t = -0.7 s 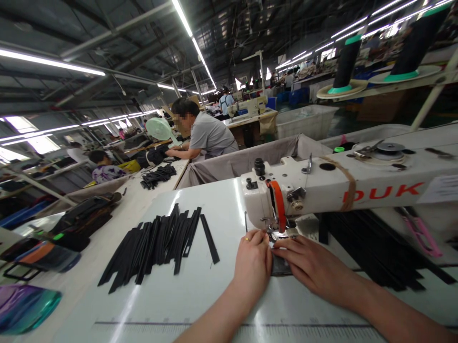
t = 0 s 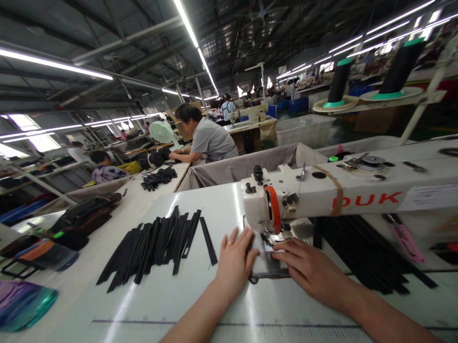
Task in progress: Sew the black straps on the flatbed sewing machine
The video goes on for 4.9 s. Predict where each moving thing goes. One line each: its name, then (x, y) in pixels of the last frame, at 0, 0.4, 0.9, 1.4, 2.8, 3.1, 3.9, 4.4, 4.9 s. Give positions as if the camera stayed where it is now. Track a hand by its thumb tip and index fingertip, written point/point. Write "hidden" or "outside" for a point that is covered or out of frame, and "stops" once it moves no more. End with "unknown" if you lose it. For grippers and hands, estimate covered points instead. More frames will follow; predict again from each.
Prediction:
black fabric strap: hidden hidden (272, 285) (276, 290) (268, 253) (265, 243) (265, 242) (264, 241) (247, 236)
left hand: (250, 249)/(251, 235) (246, 234)/(254, 230) (263, 256)/(267, 252) (268, 268)/(271, 257) (265, 255)/(270, 253) (264, 256)/(269, 257) (266, 255)/(271, 257) (265, 254)/(271, 257) (272, 250)/(267, 236)
right hand: (290, 263)/(272, 259) (290, 263)/(278, 266) (279, 291)/(266, 273) (285, 302)/(271, 284) (288, 275)/(274, 278) (287, 266)/(271, 262) (287, 266)/(270, 260) (285, 267)/(269, 258) (320, 235)/(300, 228)

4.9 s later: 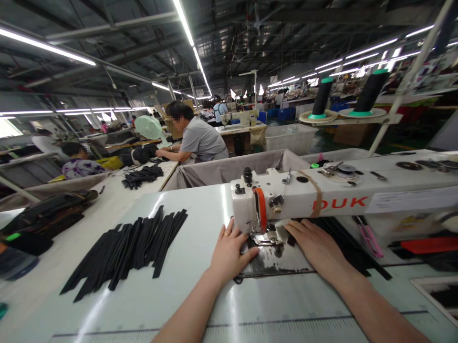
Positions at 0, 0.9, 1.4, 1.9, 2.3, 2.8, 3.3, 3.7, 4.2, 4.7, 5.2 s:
black fabric strap: (234, 236) (206, 229) stops
black fabric strap: (293, 236) (265, 292) (258, 293) (260, 299) (260, 284) (253, 256) (251, 243) (251, 243) (250, 241) (250, 241) (253, 273)
left hand: (257, 249)/(253, 236) (250, 259)/(252, 249) (249, 257)/(253, 254) (249, 255)/(252, 253) (248, 250)/(253, 249) (250, 251)/(253, 250) (251, 251)/(253, 251) (250, 250)/(254, 252) (241, 246)/(248, 241) (233, 230)/(240, 226) (243, 247)/(247, 250)
right hand: (301, 234)/(284, 228) (265, 289)/(248, 280) (270, 289)/(249, 274) (272, 286)/(249, 274) (274, 276)/(250, 267) (271, 273)/(257, 276) (268, 261)/(251, 252) (269, 262)/(251, 253) (273, 262)/(253, 254) (273, 262)/(255, 259) (267, 285)/(249, 273)

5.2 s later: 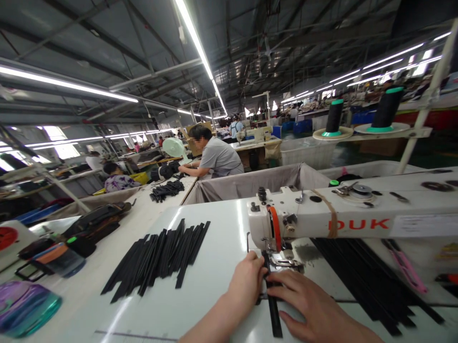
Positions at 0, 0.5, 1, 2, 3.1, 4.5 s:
black fabric strap: (272, 295) (277, 313) (280, 304) (274, 284) (270, 264) (269, 263)
left hand: (260, 266)/(265, 270) (273, 287)/(277, 274) (272, 282)/(275, 273) (267, 272)/(274, 268) (269, 269)/(276, 267) (269, 270)/(276, 273)
right hand: (287, 311)/(268, 294) (292, 333)/(275, 312) (290, 312)/(277, 309) (291, 305)/(279, 308) (286, 282)/(272, 270) (287, 283)/(273, 274)

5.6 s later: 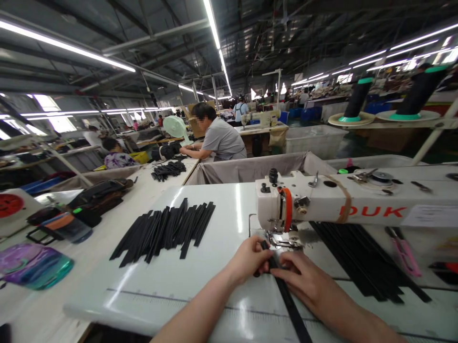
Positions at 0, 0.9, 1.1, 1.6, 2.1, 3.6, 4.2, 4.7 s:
black fabric strap: (286, 293) (281, 297) (281, 295) (279, 275) (273, 258) (269, 242) (261, 270) (277, 274)
left hand: (275, 253)/(272, 248) (270, 251)/(272, 252) (270, 251)/(272, 253) (268, 246)/(272, 251) (267, 245)/(272, 249) (264, 240)/(269, 242) (264, 248)/(265, 252) (271, 264)/(276, 250)
right hand: (289, 278)/(270, 274) (286, 274)/(269, 263) (287, 272)/(270, 262) (289, 268)/(270, 258) (289, 272)/(277, 278) (290, 264)/(272, 253) (283, 274)/(268, 261) (285, 271)/(277, 264)

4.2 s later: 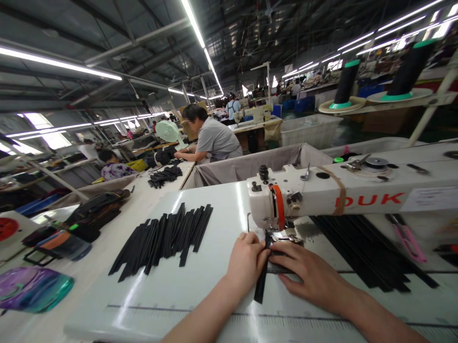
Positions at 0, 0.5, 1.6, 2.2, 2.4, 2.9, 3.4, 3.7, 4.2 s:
black fabric strap: (263, 271) (279, 273) (272, 249) (269, 238) (269, 238) (269, 239) (269, 242) (250, 236) (221, 228)
black fabric strap: hidden hidden hidden hidden hidden hidden hidden (333, 243) (326, 263)
left hand: (264, 247)/(266, 251) (272, 263)/(276, 247) (269, 252)/(274, 245) (268, 251)/(274, 247) (267, 251)/(275, 246) (266, 249)/(274, 246) (267, 249)/(276, 247) (263, 235)/(268, 237) (245, 242)/(250, 242)
right hand: (284, 272)/(268, 260) (286, 269)/(278, 262) (291, 269)/(278, 269) (285, 260)/(272, 248) (284, 259)/(272, 247) (284, 259)/(271, 246) (285, 260)/(272, 250) (322, 238)/(316, 234) (323, 263)/(328, 267)

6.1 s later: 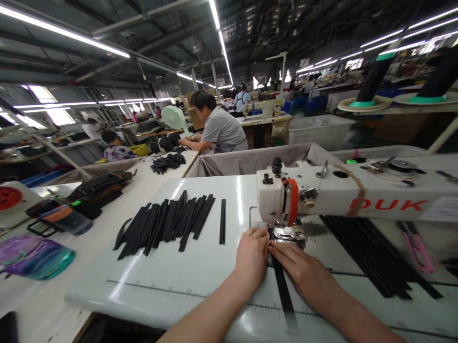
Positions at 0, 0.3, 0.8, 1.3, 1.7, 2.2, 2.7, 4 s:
black fabric strap: (223, 221) (223, 221) (223, 221) (223, 221) (223, 221) (223, 221) (209, 216) (202, 215)
black fabric strap: (282, 286) (278, 264) (273, 244) (272, 236) (271, 236) (272, 235) (271, 236) (275, 264)
left hand: (271, 240)/(274, 247) (268, 239)/(275, 244) (269, 240)/(275, 244) (270, 240)/(276, 243) (270, 238)/(276, 240) (272, 237)/(276, 245) (235, 225)/(234, 213) (275, 257)/(277, 252)
right hand: (289, 260)/(268, 249) (291, 263)/(275, 262) (290, 260)/(276, 257) (291, 255)/(273, 246) (290, 255)/(272, 245) (289, 255)/(273, 246) (289, 255)/(274, 249) (285, 271)/(273, 264)

